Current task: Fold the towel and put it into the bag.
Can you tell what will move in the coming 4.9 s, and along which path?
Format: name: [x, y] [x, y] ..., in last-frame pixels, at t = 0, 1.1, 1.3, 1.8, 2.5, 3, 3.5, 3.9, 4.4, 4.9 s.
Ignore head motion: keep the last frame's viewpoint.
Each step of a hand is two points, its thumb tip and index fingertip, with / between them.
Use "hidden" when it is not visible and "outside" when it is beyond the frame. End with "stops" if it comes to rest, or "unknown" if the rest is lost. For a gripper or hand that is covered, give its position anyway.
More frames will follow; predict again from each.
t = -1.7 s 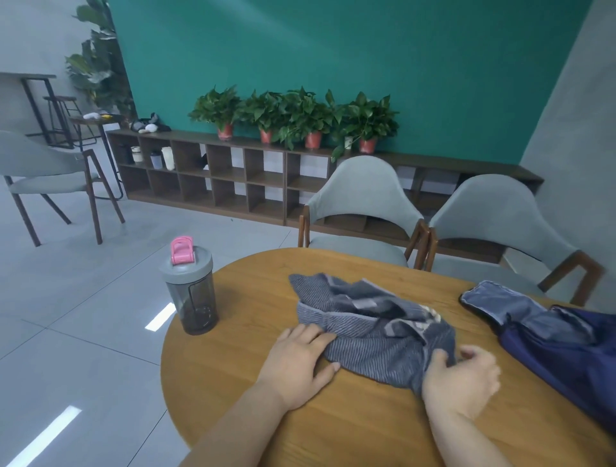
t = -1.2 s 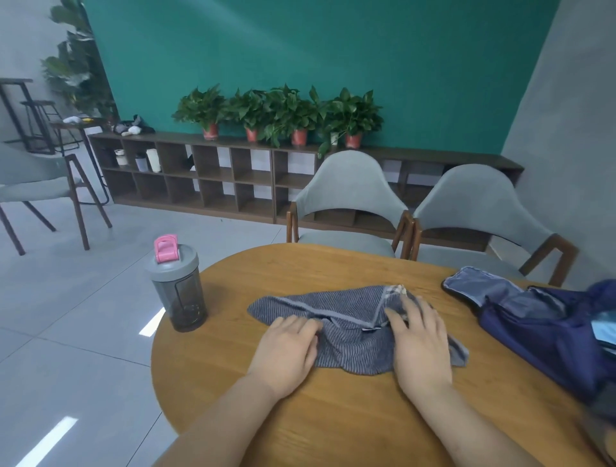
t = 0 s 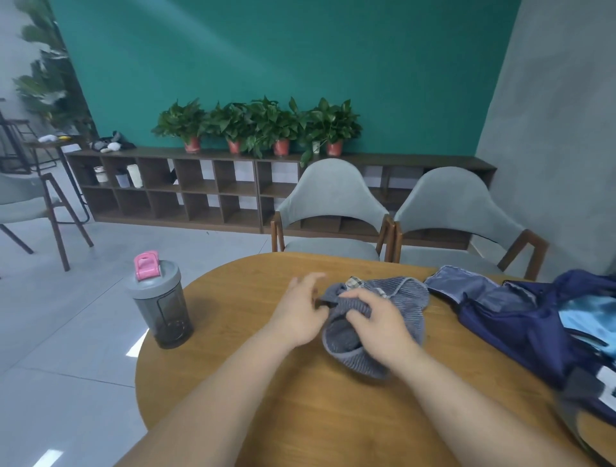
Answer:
gray striped towel: [373, 318] [372, 215] [407, 207] [373, 290] [387, 196] [359, 307] [370, 341] [375, 344] [372, 364] [379, 373]
left hand: [322, 307]/[324, 281] [280, 35]/[270, 79] [275, 4]/[295, 21] [286, 185]/[285, 195] [283, 189]/[293, 189] [278, 341]/[281, 340] [282, 353]/[283, 364] [285, 293]/[294, 300] [300, 356]/[294, 324] [283, 290]/[285, 278]
right hand: [349, 314]/[336, 301] [547, 75]/[524, 64] outside [472, 197]/[473, 209] [509, 204]/[495, 203] [438, 372]/[429, 358] [484, 380]/[473, 378] [462, 309]/[452, 307] [439, 373]/[438, 379] [450, 327]/[446, 317]

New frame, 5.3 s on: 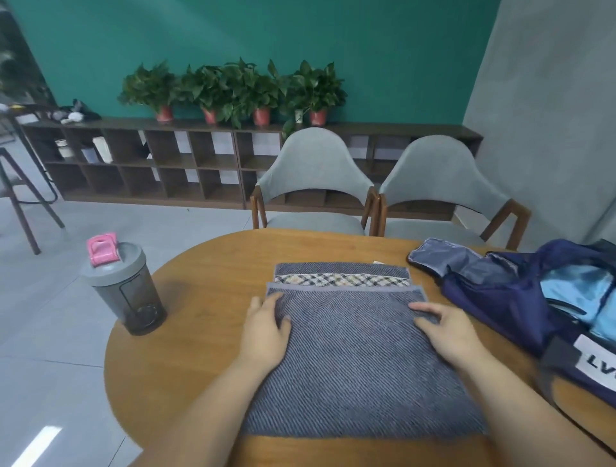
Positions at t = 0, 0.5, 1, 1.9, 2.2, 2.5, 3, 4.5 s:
gray striped towel: [356, 351] [361, 371] [356, 363] [352, 355] [355, 356] [356, 359] [360, 365] [369, 347]
left hand: [287, 317]/[280, 292] [274, 289]/[281, 278] [283, 304]/[281, 281] [313, 305]/[293, 282] [345, 334]/[332, 303] [318, 352]/[300, 316] [341, 445]/[347, 384] [289, 303]/[284, 288]
right hand: [413, 320]/[407, 308] [440, 313]/[430, 294] [423, 311]/[418, 291] [389, 305]/[399, 285] [353, 338]/[355, 310] [404, 359]/[410, 327] [402, 454]/[390, 387] [443, 315]/[450, 333]

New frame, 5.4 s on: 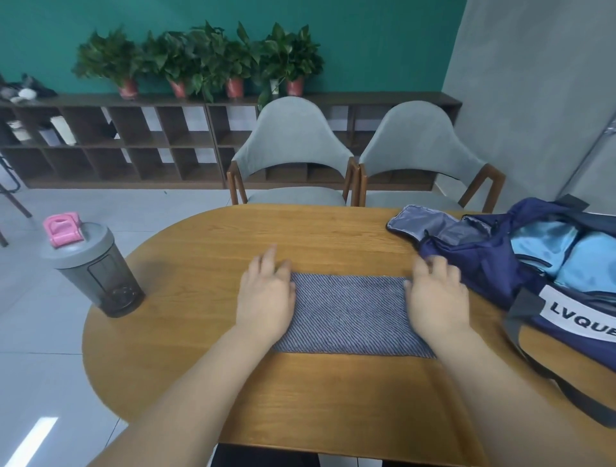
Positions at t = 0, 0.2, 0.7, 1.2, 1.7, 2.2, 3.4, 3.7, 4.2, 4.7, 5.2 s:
gray striped towel: [350, 314] [348, 313] [347, 315] [351, 309] [343, 326] [355, 308] [359, 307] [351, 307] stops
left hand: [290, 284]/[288, 263] [337, 300]/[332, 272] [317, 297]/[299, 267] [303, 301]/[306, 282] [310, 306]/[313, 286] [329, 332]/[329, 303] [339, 356]/[341, 337] [319, 327]/[317, 328] [324, 271]/[305, 257] [318, 283]/[318, 261] [326, 286]/[322, 260]
right hand: [407, 280]/[417, 259] [338, 302]/[338, 281] [378, 298]/[383, 271] [345, 316]/[331, 299] [331, 315]/[326, 287] [342, 314]/[341, 286] [364, 385]/[368, 348] [394, 362]/[388, 333] [372, 262]/[370, 280] [366, 287]/[375, 257] [364, 291]/[377, 258]

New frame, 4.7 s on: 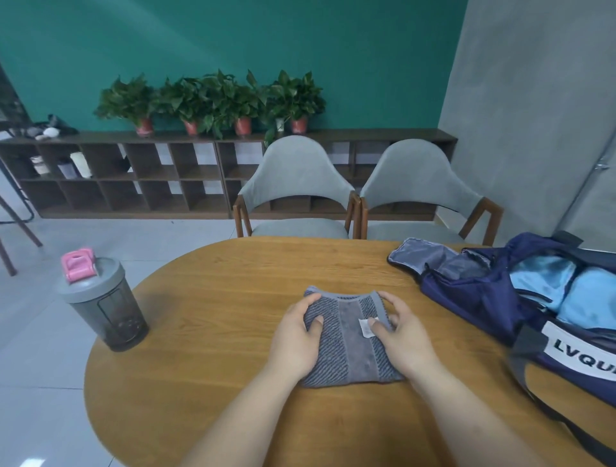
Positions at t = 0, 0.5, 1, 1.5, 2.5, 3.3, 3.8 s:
left hand: [320, 318]/[320, 295] [328, 320]/[324, 294] [338, 336]/[331, 304] [345, 390]/[339, 342] [311, 315]/[303, 312] [332, 336]/[324, 309] [319, 345]/[299, 337]
right hand: [367, 321]/[375, 291] [366, 325]/[378, 292] [367, 328]/[357, 315] [366, 395]/[365, 350] [370, 318]/[375, 295] [356, 332]/[356, 315] [357, 343]/[372, 329]

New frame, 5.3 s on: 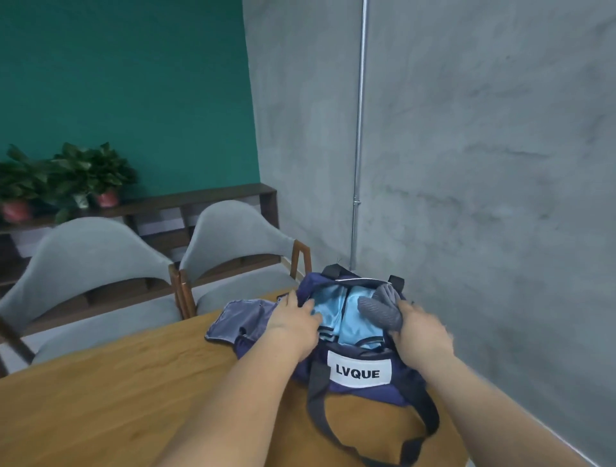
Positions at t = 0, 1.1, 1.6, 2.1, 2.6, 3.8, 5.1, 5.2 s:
gray striped towel: [383, 308] [196, 444] [127, 422] [154, 433] [104, 390] [113, 379] [126, 374] [123, 377]
navy LVQUE duffel bag: [351, 347] outside outside outside outside outside [146, 466] [144, 466]
left hand: [313, 326]/[316, 307] [107, 420]/[144, 382] [72, 358]/[129, 319] [47, 370]/[111, 322] [58, 343]/[116, 320] [65, 335]/[113, 313] [66, 346]/[122, 306] [72, 350]/[121, 307]
right hand: [395, 330]/[397, 310] [220, 440]/[187, 418] [197, 421]/[154, 397] [190, 434]/[155, 407] [145, 355]/[133, 347] [129, 396]/[130, 340] [155, 352]/[141, 338] [151, 353]/[138, 338]

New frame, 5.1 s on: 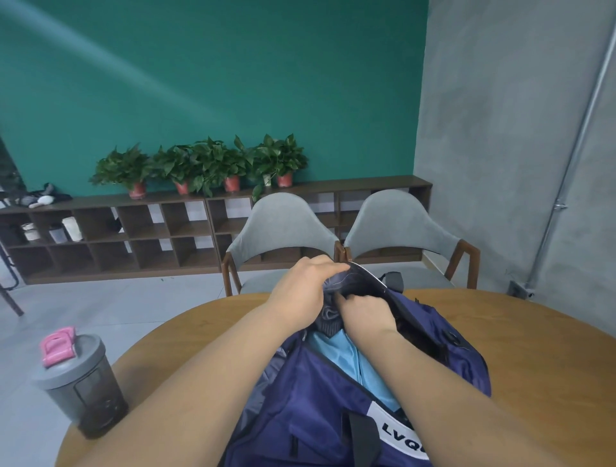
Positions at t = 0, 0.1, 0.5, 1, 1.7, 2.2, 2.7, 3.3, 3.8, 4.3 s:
navy LVQUE duffel bag: [351, 395] [350, 394] [354, 396] [363, 393] [364, 387] [363, 379] [366, 382] [365, 377] [362, 372] [361, 370]
left hand: [309, 283]/[346, 264] [313, 288]/[344, 264] [331, 327]/[345, 306] [320, 326]/[332, 313] [330, 318]/[336, 314] [333, 308]/[342, 299] [339, 323]/[338, 299] [337, 315]/[331, 298] [320, 304]/[333, 288] [308, 304]/[321, 290]
right hand: [354, 309]/[342, 294] [350, 308]/[339, 293] [352, 314]/[351, 299] [391, 315]/[376, 304] [367, 311]/[356, 308] [384, 329]/[364, 318] [380, 321]/[367, 305] [380, 316]/[369, 312] [391, 307]/[377, 298] [391, 302]/[378, 293]

